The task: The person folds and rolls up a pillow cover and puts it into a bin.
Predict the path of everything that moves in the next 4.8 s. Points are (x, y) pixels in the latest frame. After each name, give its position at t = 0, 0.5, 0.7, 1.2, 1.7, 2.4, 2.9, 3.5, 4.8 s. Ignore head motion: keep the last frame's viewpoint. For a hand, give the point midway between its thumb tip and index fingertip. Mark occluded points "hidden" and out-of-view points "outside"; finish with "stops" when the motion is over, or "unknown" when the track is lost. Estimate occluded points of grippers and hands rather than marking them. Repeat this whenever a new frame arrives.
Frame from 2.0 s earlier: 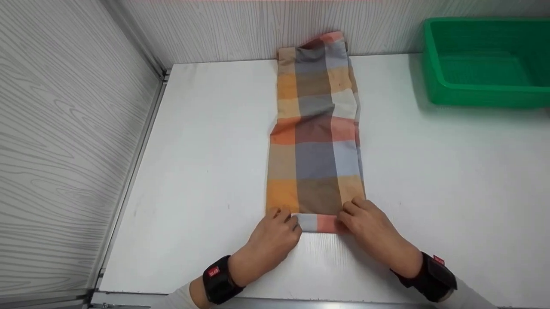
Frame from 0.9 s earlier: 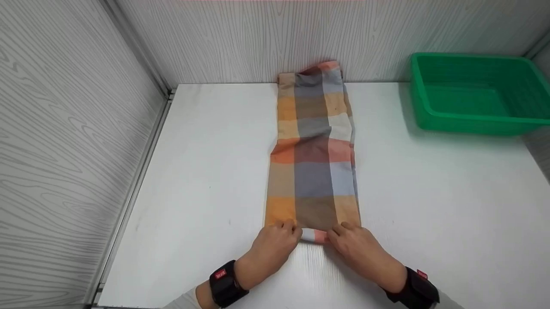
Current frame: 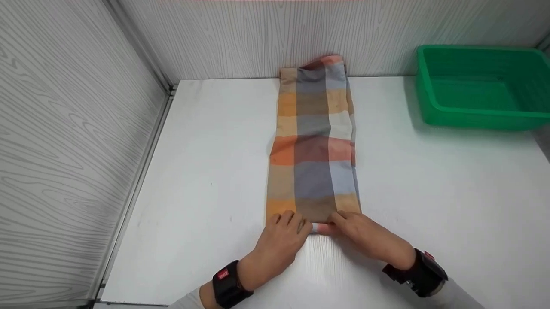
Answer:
plaid pillow cover: (313, 149) (312, 148) (312, 148) (312, 146) (312, 142) (313, 140) (312, 140) (312, 137) (312, 133)
left hand: (297, 225) (297, 224) (293, 220) (292, 216) (294, 210) (295, 209) (293, 206) (296, 201) (301, 198)
right hand: (328, 226) (330, 215) (330, 213) (321, 219) (320, 214) (327, 202) (327, 203) (326, 204) (340, 190)

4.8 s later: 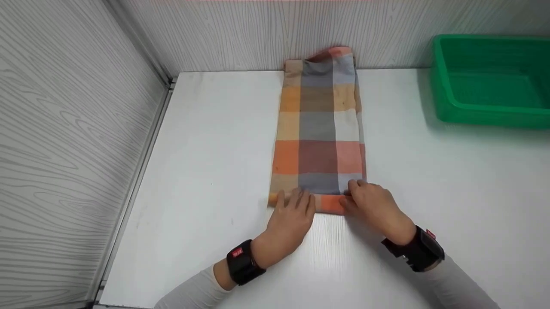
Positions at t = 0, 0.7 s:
right hand: (346, 195) (332, 196)

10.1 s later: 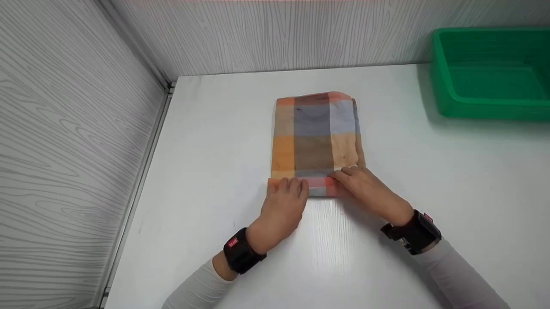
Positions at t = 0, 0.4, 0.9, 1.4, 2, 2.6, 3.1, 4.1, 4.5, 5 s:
plaid pillow cover: (315, 146) (316, 146) (315, 148) (315, 145) (310, 151) (309, 154) (309, 153) (308, 160) (308, 165) (310, 166)
left hand: (298, 187) (291, 181) (294, 181) (297, 180) (291, 186) (298, 188) (300, 190) (294, 187) (291, 185) (294, 198)

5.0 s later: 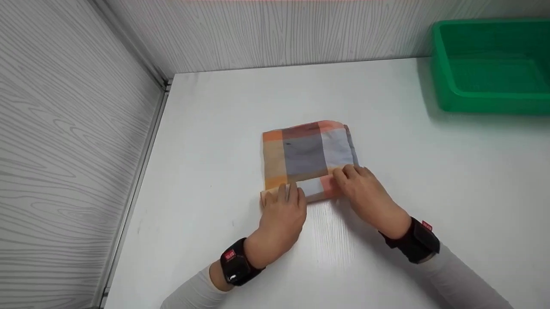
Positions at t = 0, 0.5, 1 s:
left hand: (293, 196) (290, 183) (296, 186)

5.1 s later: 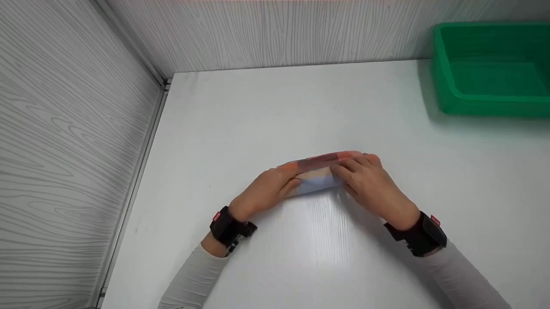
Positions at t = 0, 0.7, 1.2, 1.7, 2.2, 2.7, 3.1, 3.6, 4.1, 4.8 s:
plaid pillow cover: (319, 173) (321, 180) (320, 180) (317, 181) (319, 183) (317, 187) (315, 191) (317, 191) (318, 199) (317, 200)
left hand: (300, 175) (297, 183) (300, 180) (290, 175) (288, 181) (289, 184) (286, 187) (297, 187) (295, 188) (291, 192)
right hand: (336, 171) (335, 177) (341, 172) (337, 166) (339, 165) (331, 176) (332, 185) (332, 184) (331, 198) (341, 192)

